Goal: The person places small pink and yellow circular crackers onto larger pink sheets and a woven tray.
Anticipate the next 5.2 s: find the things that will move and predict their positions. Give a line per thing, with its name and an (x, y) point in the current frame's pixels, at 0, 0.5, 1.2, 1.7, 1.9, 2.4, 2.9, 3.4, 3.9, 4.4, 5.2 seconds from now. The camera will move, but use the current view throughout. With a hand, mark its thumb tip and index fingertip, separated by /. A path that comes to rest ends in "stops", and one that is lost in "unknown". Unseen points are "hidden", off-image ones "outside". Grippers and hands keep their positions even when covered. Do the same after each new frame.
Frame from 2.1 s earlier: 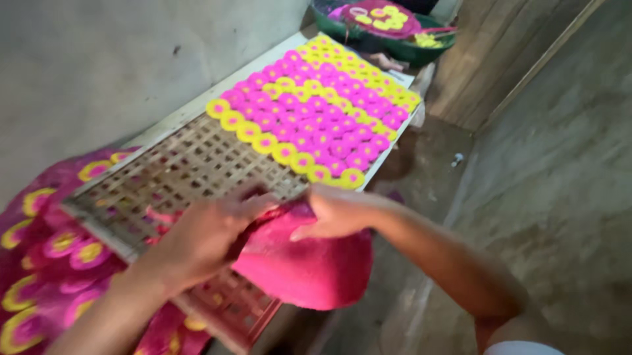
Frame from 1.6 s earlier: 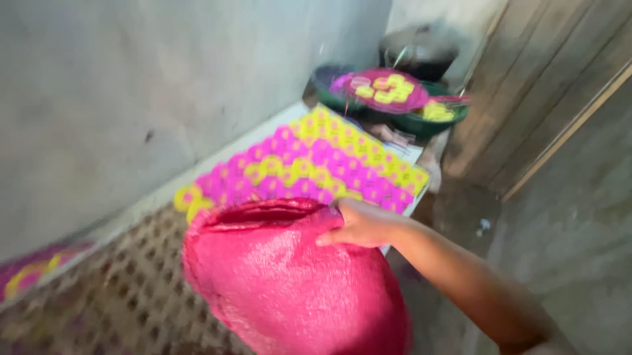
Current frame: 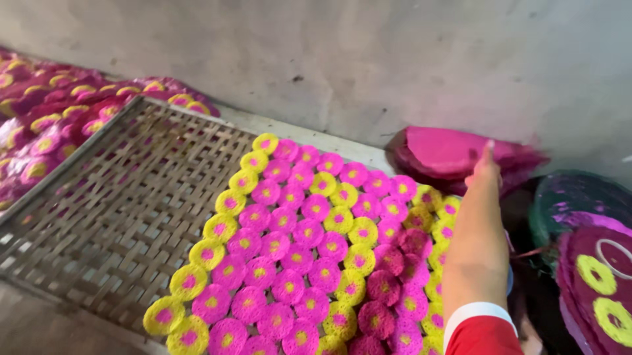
folded bundle of pink sheets: (459, 158) (416, 150) stops
woven bamboo tray: (227, 232) (227, 232) (227, 232) (227, 232) (227, 232) (227, 232) (227, 232) (227, 232) (236, 200) (216, 201) (156, 159)
round dark red sheet: hidden hidden hidden hidden hidden hidden hidden hidden hidden (88, 80) (28, 43)
right hand: (484, 133)/(501, 131) (402, 138)/(410, 142) (103, 144)/(108, 139) (9, 78)/(11, 72) (8, 62)/(12, 50) outside outside outside/(4, 94) (44, 126)/(52, 119) (47, 123)/(54, 118) (1, 88)/(7, 81)

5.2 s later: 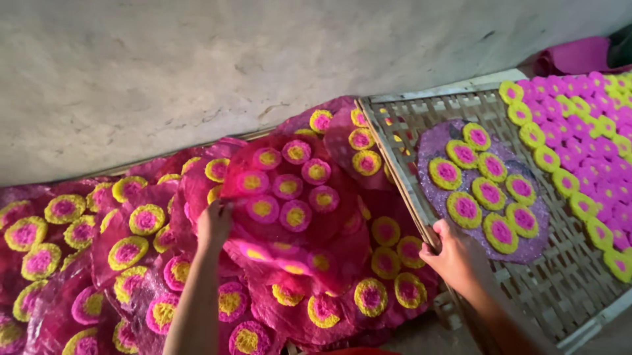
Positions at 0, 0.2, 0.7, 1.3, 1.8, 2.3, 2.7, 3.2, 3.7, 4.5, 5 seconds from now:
woven bamboo tray: (543, 187) (538, 184) (539, 187) (510, 201) (510, 202) (506, 200) (505, 195) (521, 200) (497, 190) stops
round dark red sheet: (288, 192) (289, 192) (289, 192) (289, 192) (289, 192) (289, 192) (289, 192) (289, 192) (285, 192) (306, 220) (309, 219)
round pink sheet: (296, 261) (304, 260) (304, 260) (304, 260) (316, 262) (311, 262) (308, 261) (304, 270) (304, 270) (307, 287) (313, 284)
pink cracker with yellow center: (316, 172) (317, 171) (317, 171) (317, 171) (317, 171) (317, 171) (317, 171) (317, 171) (317, 171) (343, 216) (342, 214)
pink cracker with yellow center: (296, 152) (297, 152) (297, 152) (297, 152) (297, 152) (297, 152) (297, 152) (297, 152) (297, 152) (334, 189) (332, 187)
pink cracker with yellow center: (267, 158) (267, 160) (267, 160) (267, 160) (267, 160) (267, 160) (267, 160) (267, 160) (267, 160) (303, 183) (302, 182)
pink cracker with yellow center: (287, 186) (289, 187) (289, 187) (289, 187) (289, 187) (289, 187) (289, 187) (289, 187) (289, 187) (307, 220) (306, 217)
pink cracker with yellow center: (323, 199) (326, 197) (326, 197) (326, 197) (326, 197) (326, 197) (326, 197) (326, 197) (326, 197) (336, 250) (334, 247)
pink cracker with yellow center: (253, 182) (254, 186) (254, 186) (254, 186) (254, 186) (254, 186) (254, 186) (254, 186) (254, 186) (276, 200) (275, 199)
pink cracker with yellow center: hidden hidden hidden hidden hidden (276, 220) (276, 220) (276, 220) (276, 220) (277, 254) (276, 249)
pink cracker with yellow center: (295, 215) (301, 214) (301, 214) (301, 214) (301, 214) (301, 214) (301, 214) (301, 214) (301, 214) (304, 256) (304, 257)
pink cracker with yellow center: (262, 208) (265, 211) (265, 211) (265, 211) (265, 211) (265, 211) (265, 211) (265, 211) (265, 211) (273, 232) (272, 233)
left hand: (232, 202)/(228, 200) (261, 208)/(250, 197) (304, 287)/(306, 264) (257, 269)/(244, 262) (273, 271)/(265, 257) (237, 255)/(215, 246) (273, 282)/(243, 261) (242, 315)/(243, 301) (241, 227)/(219, 216) (250, 229)/(233, 217) (247, 220)/(239, 217)
right hand: (421, 245)/(435, 231) (421, 248)/(436, 234) (419, 250)/(431, 236) (408, 258)/(419, 245) (408, 263)/(419, 248) (413, 263)/(423, 249) (417, 257)/(427, 245) (410, 270)/(419, 254) (360, 221)/(355, 210) (360, 238)/(371, 223) (355, 243)/(374, 219)

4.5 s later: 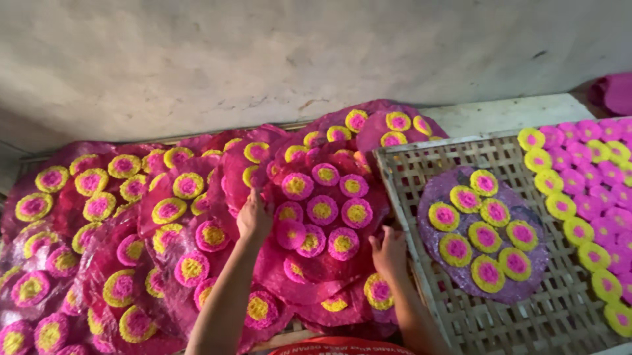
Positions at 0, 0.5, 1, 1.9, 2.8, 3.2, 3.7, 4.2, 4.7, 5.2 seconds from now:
round dark red sheet: (322, 210) (324, 211) (325, 216) (578, 250) (544, 252) (519, 224) stops
round pink sheet: (311, 271) (317, 271) (306, 272) (523, 302) (527, 310) (505, 280) (551, 294) stops
pink cracker with yellow center: (357, 213) (356, 212) (360, 222) (621, 246) (586, 232) (571, 145) (572, 135) (578, 138) stops
pink cracker with yellow center: (354, 186) (352, 185) (358, 194) (579, 211) (501, 188) (501, 188) (501, 188) (534, 176) (575, 157) (602, 158)
pink cracker with yellow center: (326, 175) (325, 174) (331, 182) (549, 200) (476, 181) (476, 181) (476, 181) (499, 184) (524, 187) (575, 184)
pink cracker with yellow center: (322, 210) (322, 208) (325, 216) (569, 245) (508, 216) (508, 216) (508, 216) (508, 216) (508, 216) (520, 215)
pink cracker with yellow center: (343, 244) (342, 241) (344, 250) (598, 275) (559, 245) stops
pink cracker with yellow center: (297, 185) (297, 184) (302, 191) (522, 214) (464, 199) stops
pink cracker with yellow center: (290, 235) (290, 228) (290, 235) (495, 259) (467, 248) stops
pink cracker with yellow center: (310, 242) (310, 239) (310, 246) (552, 276) (523, 250) stops
pink cracker with yellow center: (288, 214) (287, 212) (291, 215) (506, 243) (471, 228) stops
left hand: (270, 207)/(258, 193) (270, 198)/(263, 194) (272, 203)/(280, 186) (473, 229)/(473, 208) (471, 217)/(462, 209) (448, 201)/(437, 194) (486, 183)/(465, 175) (551, 181)/(534, 167) (521, 187)/(507, 183) (525, 215)/(510, 196)
right hand: (372, 238)/(386, 227) (365, 242)/(390, 223) (368, 245)/(372, 246) (605, 266)/(604, 263) (571, 225)/(570, 217) (566, 143)/(559, 136) (553, 141)/(561, 126) (535, 169)/(526, 168) (565, 156)/(568, 143) (565, 182)/(562, 175)

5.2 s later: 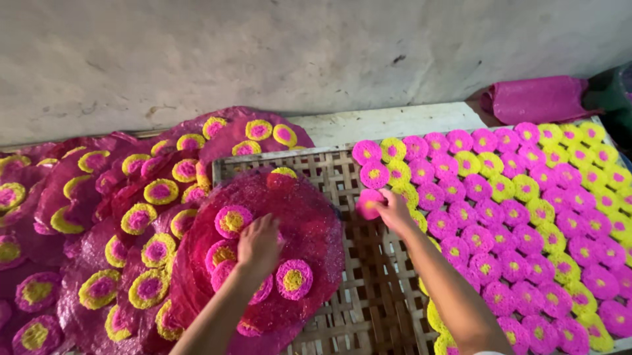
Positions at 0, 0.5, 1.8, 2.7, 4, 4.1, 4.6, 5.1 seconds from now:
pink cracker with yellow center: (271, 241) (280, 240) (379, 225) stops
pink cracker with yellow center: (293, 279) (293, 279) (364, 268) (388, 254) stops
pink cracker with yellow center: (233, 221) (233, 221) (233, 221) (340, 275) (392, 291) stops
pink cracker with yellow center: (224, 276) (224, 276) (224, 276) (224, 276) (380, 314) (397, 314) (402, 326) (403, 323)
pink cracker with yellow center: (261, 287) (261, 287) (261, 287) (261, 287) (261, 287) (261, 287) (256, 298) outside
left hand: (288, 241)/(280, 218) (284, 246)/(280, 240) (281, 261)/(267, 245) (305, 297)/(299, 268) (249, 284)/(244, 256) (241, 276)/(241, 252) (264, 303)/(260, 295) (233, 266)/(222, 244)
right hand: (371, 201)/(373, 194) (355, 219)/(353, 218) (370, 263)/(367, 256) (353, 277)/(346, 266) (382, 315)/(385, 306) (397, 320)/(408, 310) (379, 333)/(388, 322) outside/(403, 346)

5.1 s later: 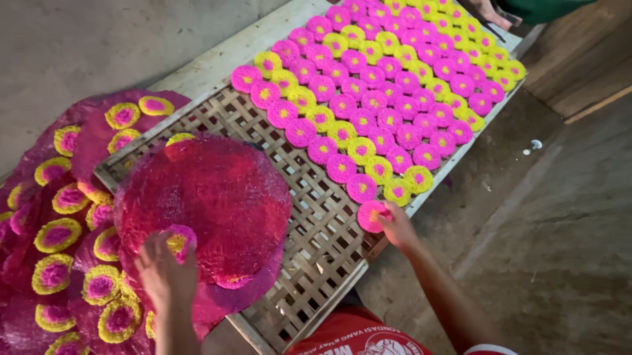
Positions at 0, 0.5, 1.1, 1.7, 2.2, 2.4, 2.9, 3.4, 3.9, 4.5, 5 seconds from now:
round dark red sheet: (203, 215) (203, 215) (210, 217) (64, 313) outside stops
round pink sheet: (232, 293) (232, 293) (232, 293) (232, 293) (232, 293) (183, 232) (188, 243) (166, 259) stops
pink cracker with yellow center: (373, 216) (373, 202) hidden hidden hidden hidden hidden hidden hidden hidden hidden
pink cracker with yellow center: (178, 242) (182, 244) (255, 111) (218, 95) stops
pink cracker with yellow center: hidden hidden hidden (208, 181) (196, 183) (203, 181) (227, 135) (243, 112) stops
pink cracker with yellow center: hidden hidden hidden (226, 166) (226, 166) (226, 166) (226, 166) (226, 166) (197, 196) (267, 130) (263, 127)
left hand: (196, 242)/(170, 232) (185, 242)/(165, 228) (172, 256)/(125, 261) outside (56, 330)/(8, 345) (133, 241)/(115, 234) (110, 244)/(104, 241) (89, 262)/(63, 257) (204, 195)/(190, 194) (175, 237)/(152, 226) (221, 204)/(212, 200)
right hand: (373, 215)/(372, 205) (355, 204)/(360, 187) (252, 116)/(247, 103) (215, 103)/(205, 90) (196, 192)/(186, 179) (206, 195)/(197, 179) (229, 123)/(225, 124) (245, 109)/(240, 90) (235, 183)/(233, 187) (266, 129)/(264, 116) (248, 173)/(241, 187)

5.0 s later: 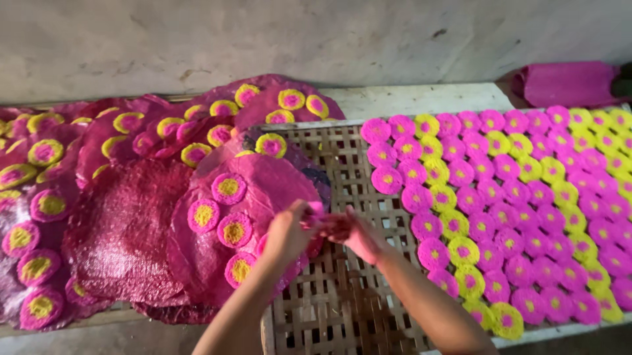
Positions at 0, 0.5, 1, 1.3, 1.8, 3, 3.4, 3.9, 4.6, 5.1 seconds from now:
pink cracker with yellow center: (313, 214) (385, 204) stops
pink cracker with yellow center: (265, 247) (265, 247) (322, 264) (376, 240) (387, 234) (394, 233) stops
pink cracker with yellow center: (234, 231) (234, 231) (234, 231) (234, 231) (224, 230) (400, 261) stops
pink cracker with yellow center: (242, 270) (242, 270) (242, 270) (242, 270) (242, 270) (239, 270) (295, 313) (417, 296) (406, 315) (406, 315)
pink cracker with yellow center: (228, 188) (228, 188) (228, 188) (228, 188) (228, 188) (228, 188) (228, 188) (228, 188) (228, 190) (337, 272)
left hand: (313, 223)/(307, 213) (267, 249)/(257, 232) (318, 265)/(311, 256) (227, 241)/(207, 224) (224, 233)/(208, 228) (234, 263)/(225, 249) (296, 312)/(289, 301) (271, 285)/(263, 273) (224, 193)/(211, 187) (313, 299)/(316, 278)
right hand: (348, 210)/(332, 216) (385, 202)/(393, 191) (346, 251)/(327, 257) (374, 238)/(380, 229) (383, 233)/(393, 221) (405, 266)/(421, 254) (316, 303)/(299, 297) (413, 292)/(425, 276) (359, 305)/(367, 290) (349, 281)/(343, 270)

